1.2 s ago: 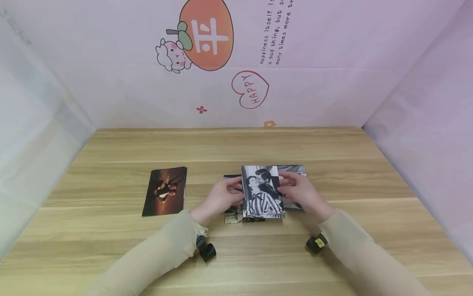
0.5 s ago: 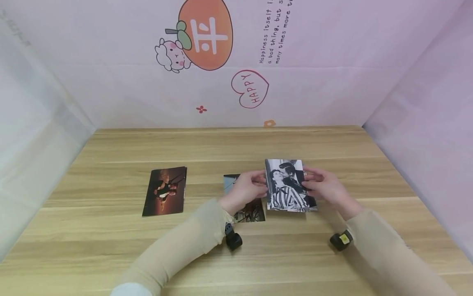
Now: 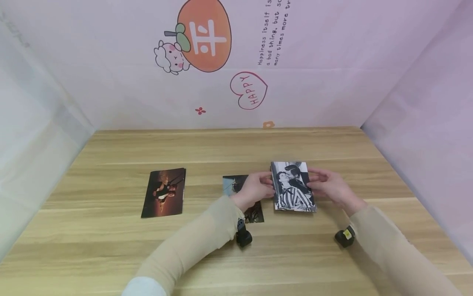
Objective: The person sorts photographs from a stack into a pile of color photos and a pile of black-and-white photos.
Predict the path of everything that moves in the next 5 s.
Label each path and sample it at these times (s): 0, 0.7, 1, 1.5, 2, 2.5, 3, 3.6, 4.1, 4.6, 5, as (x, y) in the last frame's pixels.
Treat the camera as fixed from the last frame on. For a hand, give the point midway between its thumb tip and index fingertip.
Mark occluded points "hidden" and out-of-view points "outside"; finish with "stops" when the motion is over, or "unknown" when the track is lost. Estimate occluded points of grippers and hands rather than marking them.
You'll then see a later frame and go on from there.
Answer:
left hand: (278, 183) (279, 183) (279, 184) (278, 182) (270, 177) (259, 179) (242, 182) (229, 187) stops
right hand: (312, 177) (308, 180) (309, 180) (309, 180) (305, 175) (287, 180) (272, 185) (267, 188) (262, 191) stops

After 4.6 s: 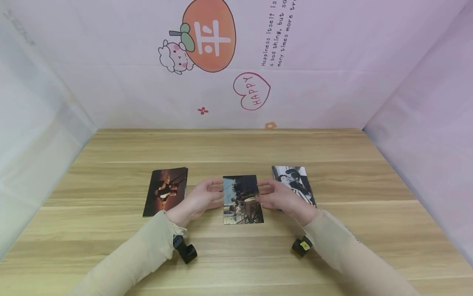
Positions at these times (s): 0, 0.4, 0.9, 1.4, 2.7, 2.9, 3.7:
color photo of an outdoor scene with blue sky: (242, 199) (243, 197) (240, 194) (229, 192) (176, 190) (171, 191) (165, 191)
left hand: (228, 188) (228, 188) (224, 188) (214, 185) (162, 187) (159, 188) (155, 188)
right hand: (261, 192) (262, 190) (260, 188) (251, 185) (197, 181) (193, 181) (188, 182)

